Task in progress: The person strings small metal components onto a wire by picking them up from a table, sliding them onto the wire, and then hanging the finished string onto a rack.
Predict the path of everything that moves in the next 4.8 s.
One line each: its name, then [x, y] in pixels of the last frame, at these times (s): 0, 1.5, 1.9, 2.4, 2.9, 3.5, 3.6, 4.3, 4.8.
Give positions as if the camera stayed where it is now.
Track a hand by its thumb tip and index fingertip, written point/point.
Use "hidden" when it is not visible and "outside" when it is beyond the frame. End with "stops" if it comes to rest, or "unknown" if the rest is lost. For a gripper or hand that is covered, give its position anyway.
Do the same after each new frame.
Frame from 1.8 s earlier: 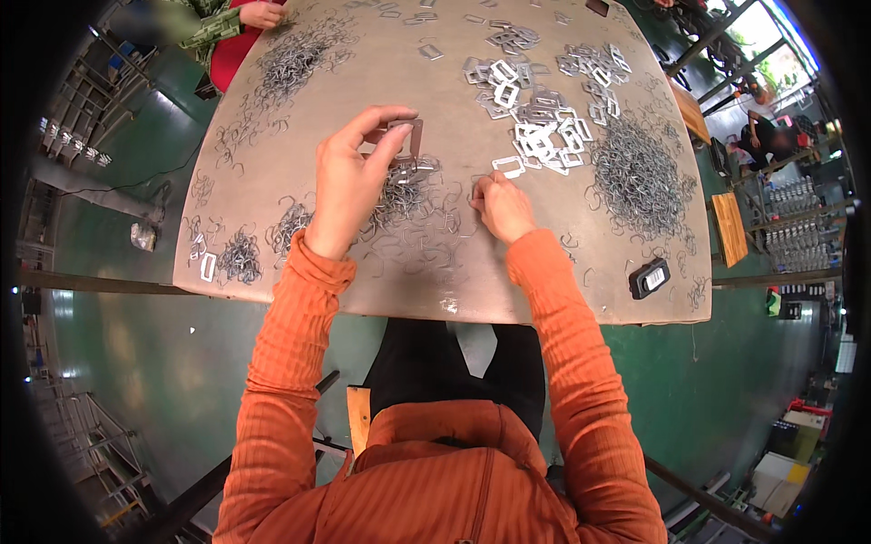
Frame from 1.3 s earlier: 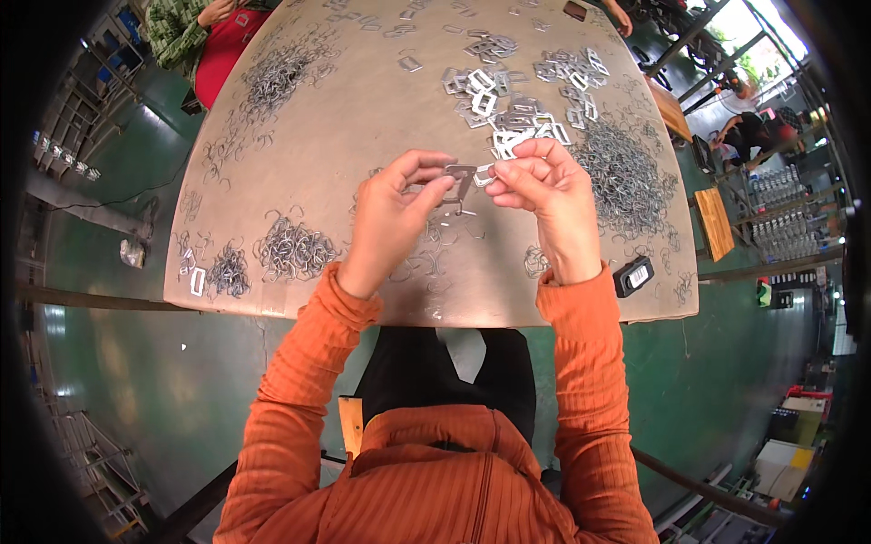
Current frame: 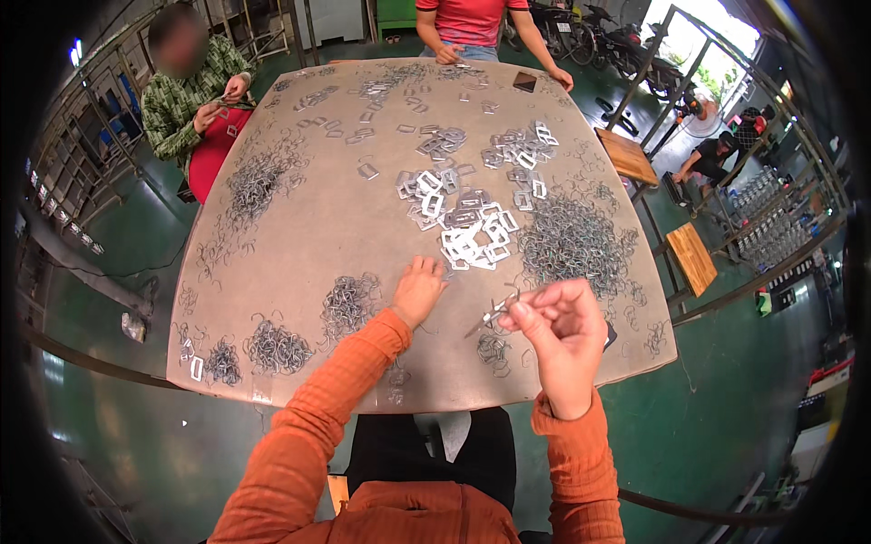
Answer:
chain of metal plates and wire hooks: [493, 314] [494, 446] [467, 437] stops
small wire hook: hidden hidden hidden hidden hidden hidden hidden [431, 324] [469, 378]
left hand: [443, 284]/[439, 265] [483, 445]/[491, 434] [462, 443]/[470, 432] [462, 443]/[470, 433] [466, 446]/[472, 437] [469, 448]/[475, 438] [468, 448]/[474, 438] [463, 449]/[471, 439] [458, 444]/[468, 433]
right hand: [521, 309]/[540, 302] [491, 456]/[501, 462] [490, 392]/[492, 390] [430, 343]/[434, 337] [425, 324]/[426, 312] [403, 310]/[403, 304] [393, 310]/[397, 305] [438, 325]/[436, 321] [467, 383]/[468, 372]

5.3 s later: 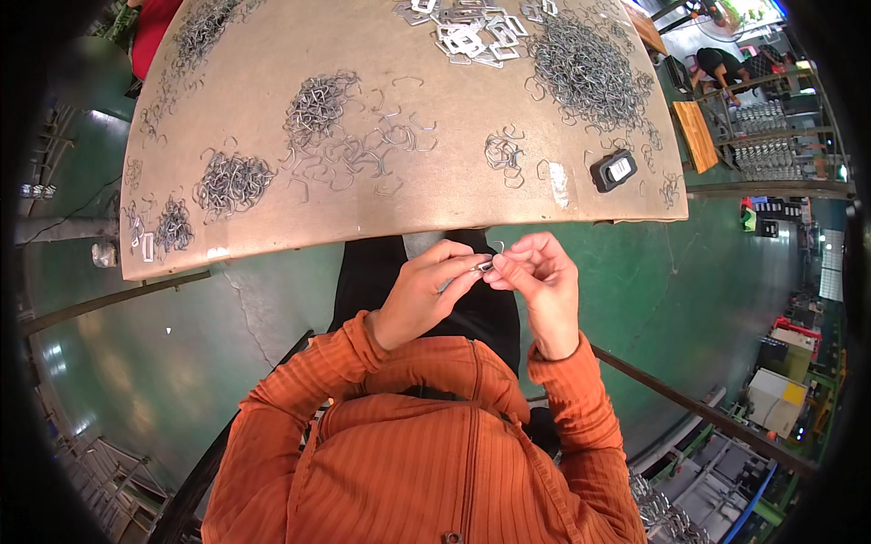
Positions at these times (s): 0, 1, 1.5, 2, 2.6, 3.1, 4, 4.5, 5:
chain of metal plates and wire hooks: [483, 267] [502, 267] [487, 267] [500, 269] [466, 265] [463, 265] [457, 266] [467, 264] [468, 263]
rectangular slotted metal plate: hidden hidden [488, 229] [505, 262] hidden hidden hidden hidden hidden
small wire hook: hidden hidden hidden hidden hidden hidden hidden [406, 139] [486, 263]
left hand: [476, 276]/[483, 257] [446, 41]/[452, 34] [474, 230]/[470, 212] [483, 273]/[481, 259] [467, 271]/[464, 259] unknown
right hand: [501, 258]/[513, 248] [514, 286]/[528, 293] [505, 279]/[517, 281] [501, 279]/[515, 272] [351, 152]/[357, 146] [357, 133]/[349, 121] [319, 147]/[325, 138] [413, 151]/[419, 153] [490, 269]/[488, 272]

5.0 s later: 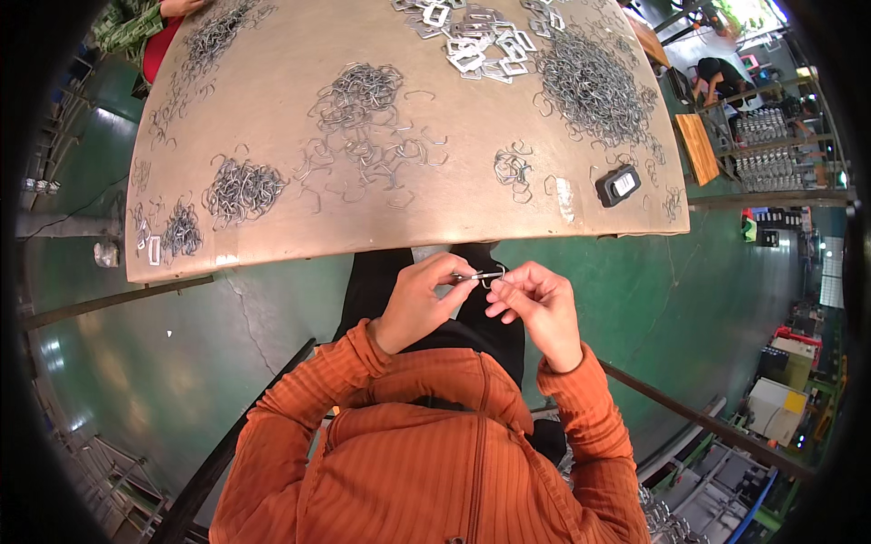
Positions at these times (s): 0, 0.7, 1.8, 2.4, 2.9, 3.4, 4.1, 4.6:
rectangular slotted metal plate: hidden hidden [482, 249] [481, 262] [482, 269] hidden hidden hidden
small wire hook: hidden hidden hidden hidden hidden hidden [496, 248] [499, 273]
left hand: [470, 284]/[470, 273] [467, 105]/[464, 96] [464, 260]/[463, 243] [463, 271]/[466, 256] [462, 278]/[464, 266] [466, 290]/[468, 276] [466, 283]/[468, 272] [471, 286]/[475, 273]
right hand: [499, 282]/[497, 285] [509, 293]/[514, 294] [490, 284]/[497, 281] [487, 284]/[494, 274] [482, 291]/[487, 280] [415, 169]/[414, 159] [505, 242]/[506, 241] [510, 273]/[505, 274]

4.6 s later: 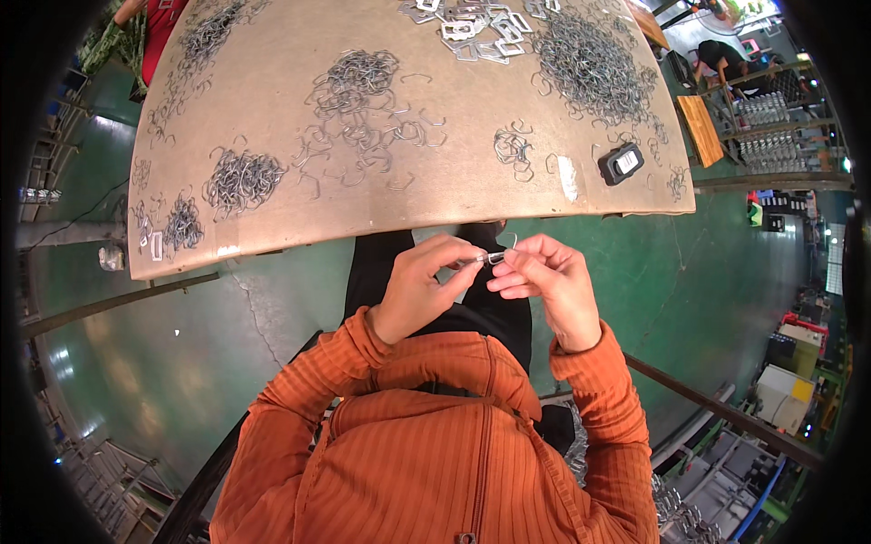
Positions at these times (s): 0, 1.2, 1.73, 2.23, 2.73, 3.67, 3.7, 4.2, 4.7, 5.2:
chain of metal plates and wire hooks: [483, 260] [485, 257] [480, 269] [479, 267] [465, 267] [484, 258] [485, 258] [495, 264] [494, 249] [504, 250]
rectangular slotted metal plate: hidden [465, 135] [479, 238] hidden hidden hidden hidden hidden hidden hidden
small wire hook: hidden hidden hidden hidden hidden [498, 260] [498, 260] [515, 253] hidden hidden
left hand: [474, 266]/[478, 252] [463, 139]/[466, 132] [471, 253]/[479, 235] [475, 275]/[482, 261] [475, 270]/[481, 257] [475, 265]/[484, 253] [476, 265]/[485, 253] [484, 283]/[497, 254] [459, 45]/[449, 35] [475, 108]/[470, 105]
right hand: [513, 251]/[508, 253] [493, 275]/[501, 268] [487, 281]/[494, 278] [495, 209]/[497, 204] [341, 137]/[352, 130] [512, 258]/[505, 265] [512, 257]/[504, 264] [518, 262]/[511, 263] [518, 274]/[519, 271] [525, 264]/[526, 261]

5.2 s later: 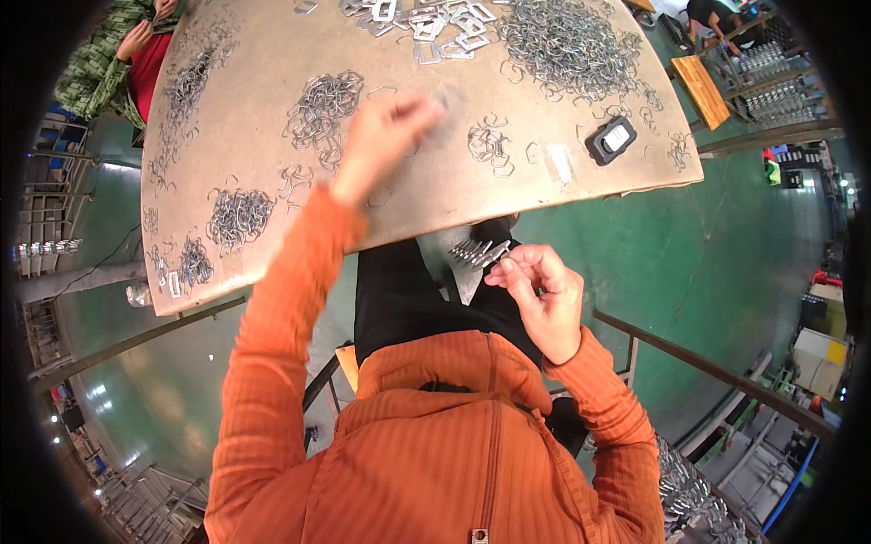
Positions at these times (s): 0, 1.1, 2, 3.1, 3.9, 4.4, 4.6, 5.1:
chain of metal plates and wire hooks: [480, 254] [476, 252] [469, 260] [480, 262] [463, 254] [463, 271] [466, 274] [459, 270]
rectangular slotted metal plate: hidden hidden hidden hidden [434, 100] [454, 242] [458, 250] hidden
small wire hook: hidden hidden [332, 153] [499, 253] hidden hidden hidden hidden
left hand: [435, 113]/[432, 110] [465, 264]/[468, 249] [472, 266]/[473, 257] [462, 265]/[466, 243] [435, 107]/[429, 82] [448, 245]/[450, 217] [454, 258]/[455, 228] [462, 275]/[467, 253]
right hand: [504, 266]/[506, 262] [497, 234]/[500, 229] [333, 155]/[338, 151] [506, 264]/[527, 273] [488, 271]/[502, 279] [481, 275]/[500, 285] [481, 277]/[499, 289] [488, 187]/[493, 184]

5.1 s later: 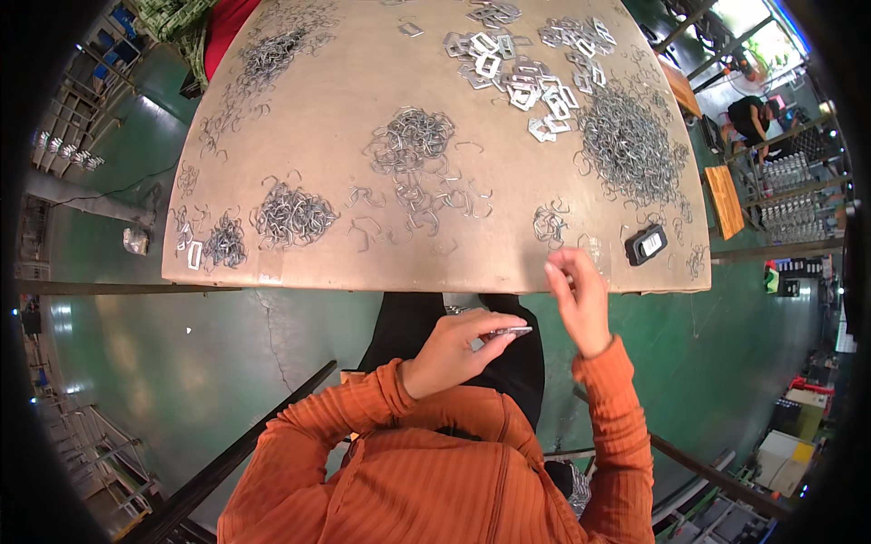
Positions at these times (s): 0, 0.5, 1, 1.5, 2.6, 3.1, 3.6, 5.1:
chain of metal plates and wire hooks: [509, 332] [511, 331] [516, 326] [552, 327] [639, 340] [686, 364] [740, 491] outside
small wire hook: hidden [435, 164] [496, 195] [576, 323] [660, 333] [708, 361] hidden hidden
left hand: [509, 337]/[521, 320] [510, 337]/[522, 322] [512, 336]/[522, 320] [542, 331]/[553, 315] [628, 342]/[634, 331] [673, 367]/[688, 355] [691, 313]/[700, 313] [659, 344]/[660, 345]
right hand: [546, 266]/[550, 263] [443, 165]/[444, 162] [501, 196]/[503, 195] [581, 326]/[585, 315] [660, 342]/[661, 333] [705, 376]/[714, 371] unknown

